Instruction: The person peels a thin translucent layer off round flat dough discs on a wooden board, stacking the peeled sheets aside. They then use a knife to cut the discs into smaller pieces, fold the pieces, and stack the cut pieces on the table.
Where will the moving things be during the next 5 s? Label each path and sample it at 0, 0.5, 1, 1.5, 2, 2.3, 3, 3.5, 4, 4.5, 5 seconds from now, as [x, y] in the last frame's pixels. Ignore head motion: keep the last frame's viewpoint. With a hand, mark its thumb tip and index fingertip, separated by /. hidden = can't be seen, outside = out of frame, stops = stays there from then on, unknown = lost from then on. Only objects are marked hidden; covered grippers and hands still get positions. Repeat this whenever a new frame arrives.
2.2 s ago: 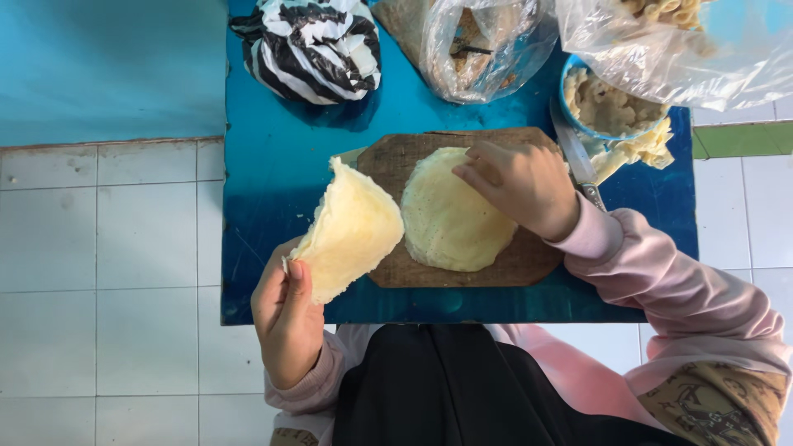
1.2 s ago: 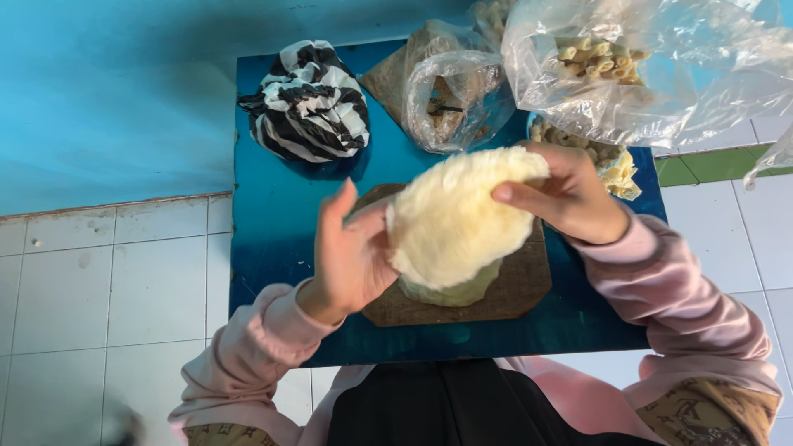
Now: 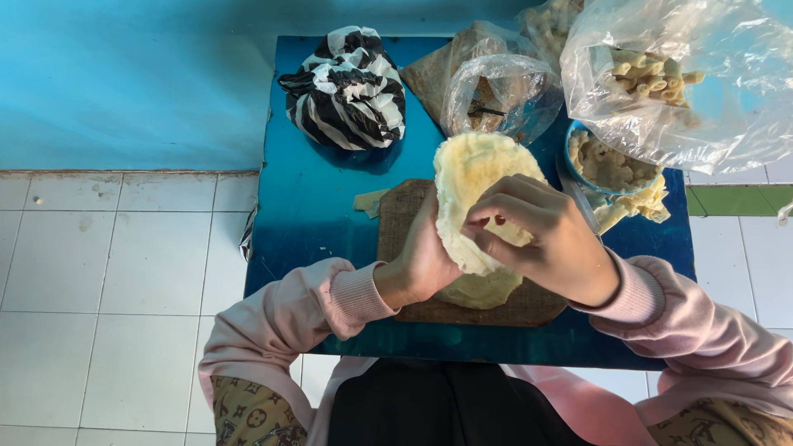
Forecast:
stack of round dough wrappers: [481, 192] [482, 180] [504, 172] [515, 236] [456, 238] [408, 233] [345, 227] [364, 215] [409, 226] [430, 243] [416, 242]
thin round dough sheet: hidden [488, 230] [539, 230] [629, 187] [711, 145] [638, 152] [483, 235] [464, 234] [474, 356] stops
left hand: [440, 178]/[489, 185] [467, 187]/[495, 173] [500, 205]/[508, 183] [506, 236]/[516, 206] [442, 249]/[449, 212] [394, 242]/[400, 212] [325, 243]/[335, 208] [345, 228]/[353, 197] [394, 245]/[402, 206] [393, 245]/[433, 225] [397, 246]/[427, 217]
right hand: [470, 239]/[474, 221] [492, 207]/[493, 192] [515, 203]/[517, 185] [635, 117]/[637, 113] [737, 90]/[740, 86] [635, 115]/[636, 106] [521, 212]/[512, 204] [479, 207]/[482, 199] [478, 248]/[494, 223] [433, 299]/[434, 284] [426, 275]/[424, 237]

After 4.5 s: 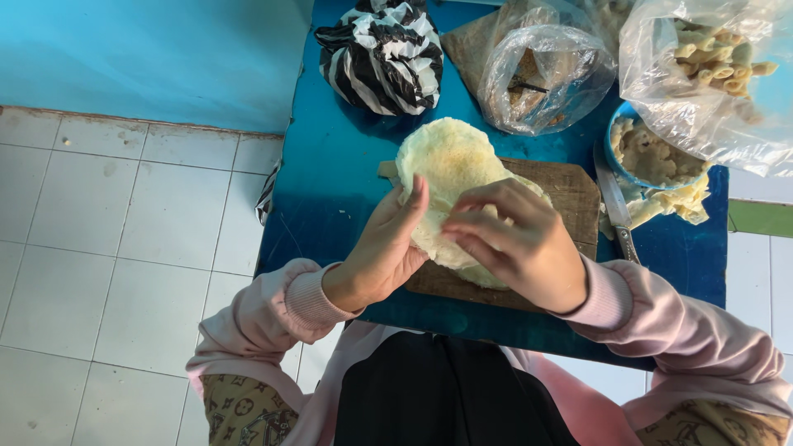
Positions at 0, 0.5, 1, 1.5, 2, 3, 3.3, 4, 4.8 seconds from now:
stack of round dough wrappers: [452, 183] [437, 185] [465, 232] [440, 249] [359, 230] [387, 242] [389, 240] [424, 231] [464, 268]
thin round dough sheet: hidden [451, 230] [460, 177] [517, 157] [566, 110] [496, 250] [505, 228] [505, 228] hidden
left hand: [413, 179]/[457, 170] [417, 184]/[451, 162] [415, 203]/[452, 178] [390, 245]/[433, 221] [310, 230]/[349, 205] [341, 243]/[376, 216] [342, 239]/[379, 210] [373, 232]/[409, 204] [447, 293]/[455, 228]
right hand: [448, 242]/[451, 224] [444, 217]/[447, 178] [487, 143]/[502, 134] [559, 79]/[567, 79] [567, 110]/[571, 120] [498, 218]/[518, 198] [458, 278]/[464, 261] [494, 252]/[497, 242] [512, 256]/[506, 252]

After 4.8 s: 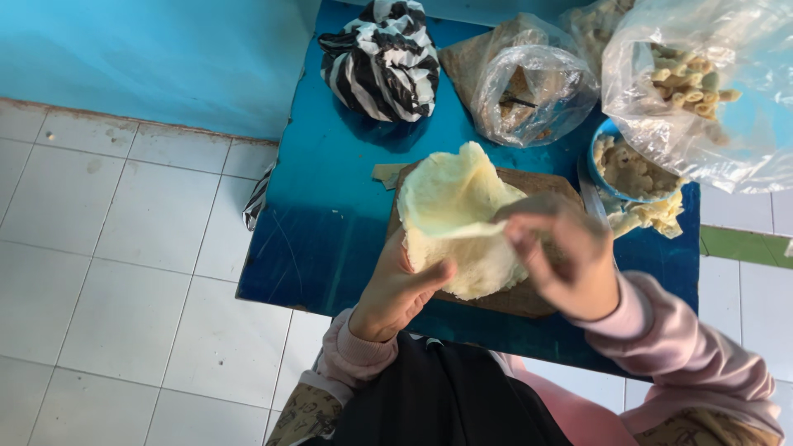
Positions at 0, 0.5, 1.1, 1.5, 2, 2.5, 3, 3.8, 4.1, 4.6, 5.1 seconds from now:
stack of round dough wrappers: [465, 242] [415, 258] [331, 246] [355, 238] [351, 236] [350, 240] [353, 245] [356, 247] [351, 248] [356, 246] [352, 191]
thin round dough sheet: [456, 204] [536, 115] [454, 236] [470, 229] [468, 229] [464, 242] [466, 251] [470, 250] [466, 249] [469, 217] [469, 217]
left hand: [449, 263]/[456, 205] [397, 279]/[404, 244] [312, 268]/[318, 239] [335, 261]/[338, 230] [333, 256]/[336, 226] [330, 260]/[336, 231] [330, 263]/[337, 233] [333, 265]/[340, 236] [329, 266]/[336, 235] [326, 265]/[335, 233] [312, 211]/[330, 181]
right hand: [512, 227]/[507, 223] [571, 86]/[575, 82] [471, 187]/[476, 181] [477, 197]/[482, 178] [479, 211]/[464, 201] [432, 218]/[418, 211] [435, 236]/[422, 221] [441, 234]/[435, 225] [436, 231]/[429, 218] [453, 231]/[439, 206] [453, 275]/[440, 218]

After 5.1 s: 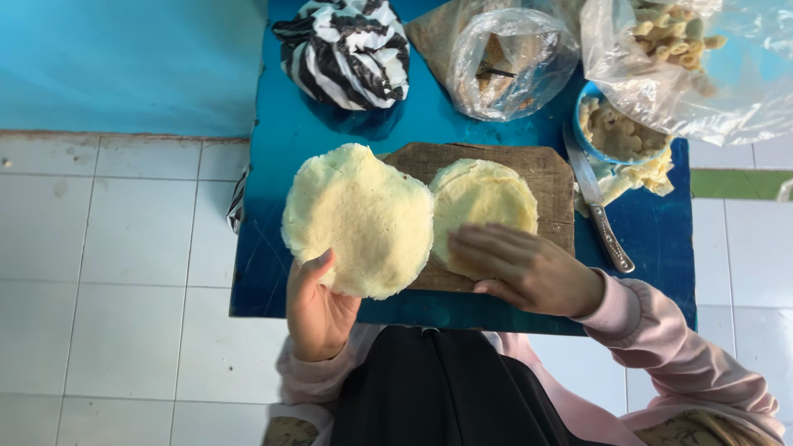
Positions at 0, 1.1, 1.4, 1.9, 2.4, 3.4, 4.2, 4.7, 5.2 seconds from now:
stack of round dough wrappers: [359, 222] [429, 128] [429, 93] [443, 103] [443, 103] [441, 108] [442, 103] [447, 93] [486, 129]
thin round dough sheet: [484, 211] [498, 210] [504, 202] [507, 201] [511, 181] [593, 284] [511, 195] [551, 176] [551, 176]
left hand: [323, 252]/[334, 212] [404, 145]/[416, 104] [457, 141]/[435, 81] [479, 159]/[442, 86] [468, 156]/[436, 86] [466, 161]/[439, 94] [463, 134]/[440, 80] [442, 119]/[443, 95] [444, 153]/[495, 146]
right hand: [475, 295]/[454, 239] [479, 166]/[469, 140] [495, 176]/[493, 164] [500, 181]/[489, 164] [529, 209]/[512, 192] [616, 335]/[628, 323] [497, 158]/[497, 150] [515, 170]/[519, 137] [475, 188]/[486, 156]

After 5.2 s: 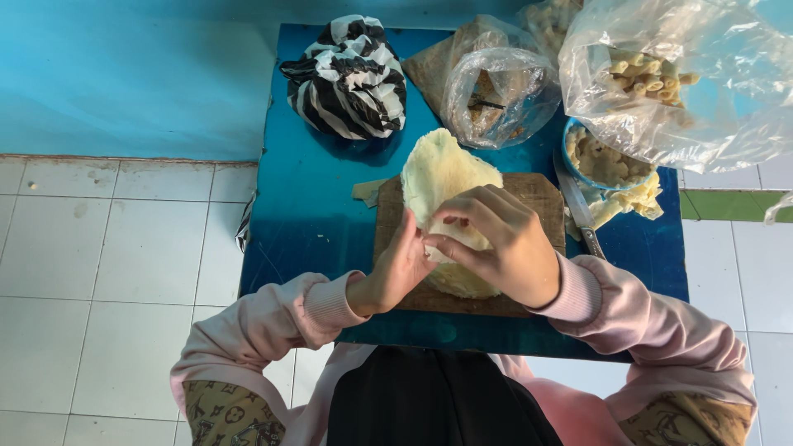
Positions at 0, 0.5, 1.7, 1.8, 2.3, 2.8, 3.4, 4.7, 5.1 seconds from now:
stack of round dough wrappers: [446, 186] [446, 190] [437, 198] [439, 199] [473, 247] [452, 243] [320, 264] [367, 268] [392, 268]
thin round dough sheet: hidden hidden [446, 237] [447, 239] [516, 219] [546, 190] [575, 186] [476, 274] [499, 282]
left hand: [407, 208]/[461, 199] [436, 215]/[457, 197] [445, 237]/[450, 197] [446, 243]/[453, 203] [450, 263]/[464, 209] [417, 276]/[437, 231] [297, 309]/[296, 257] [345, 307]/[347, 256] [368, 313]/[367, 252]
right hand: [434, 247]/[442, 216] [458, 208]/[461, 196] [454, 215]/[462, 202] [464, 212]/[474, 201] [520, 173]/[522, 164] [577, 125]/[576, 118] [583, 134]/[584, 127] [495, 214]/[471, 203] [467, 230]/[464, 219]

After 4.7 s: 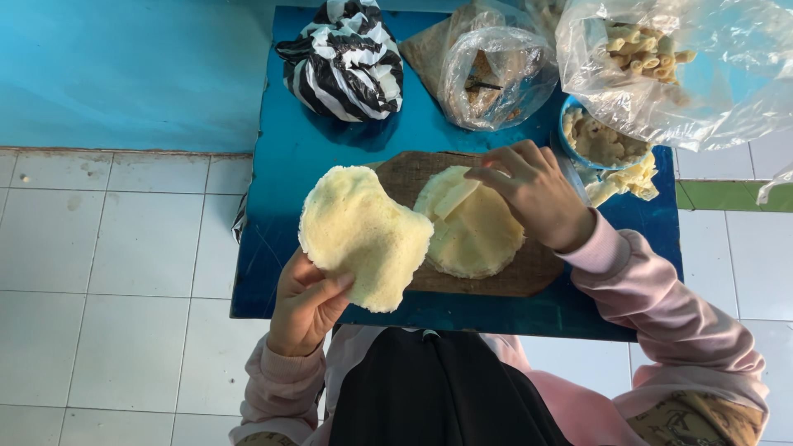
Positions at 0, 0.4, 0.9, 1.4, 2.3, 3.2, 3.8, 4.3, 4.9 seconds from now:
stack of round dough wrappers: [364, 238] [389, 237] [441, 215] [443, 208] [436, 195] [475, 235] [414, 271] [312, 265] [335, 263]
thin round dough sheet: [471, 223] [493, 225] [493, 225] [493, 225] [493, 225] [493, 225] [493, 225] hidden hidden
thin round dough sheet: hidden hidden hidden hidden [457, 225] [486, 172] [524, 120] [475, 235] [467, 220]
left hand: [342, 275]/[344, 226] [365, 280]/[364, 222] [421, 262]/[426, 202] [448, 265]/[433, 190] [447, 239]/[434, 187] [456, 278]/[446, 208] [378, 324]/[384, 255] [302, 314]/[280, 254] [322, 306]/[307, 249]
right hand: [491, 186]/[467, 175] [463, 201]/[460, 190] [506, 216]/[519, 203] [473, 279]/[471, 253] [466, 215]/[469, 208] [502, 127]/[508, 122] [552, 43]/[561, 45] [478, 174]/[485, 169] [471, 182]/[483, 164]

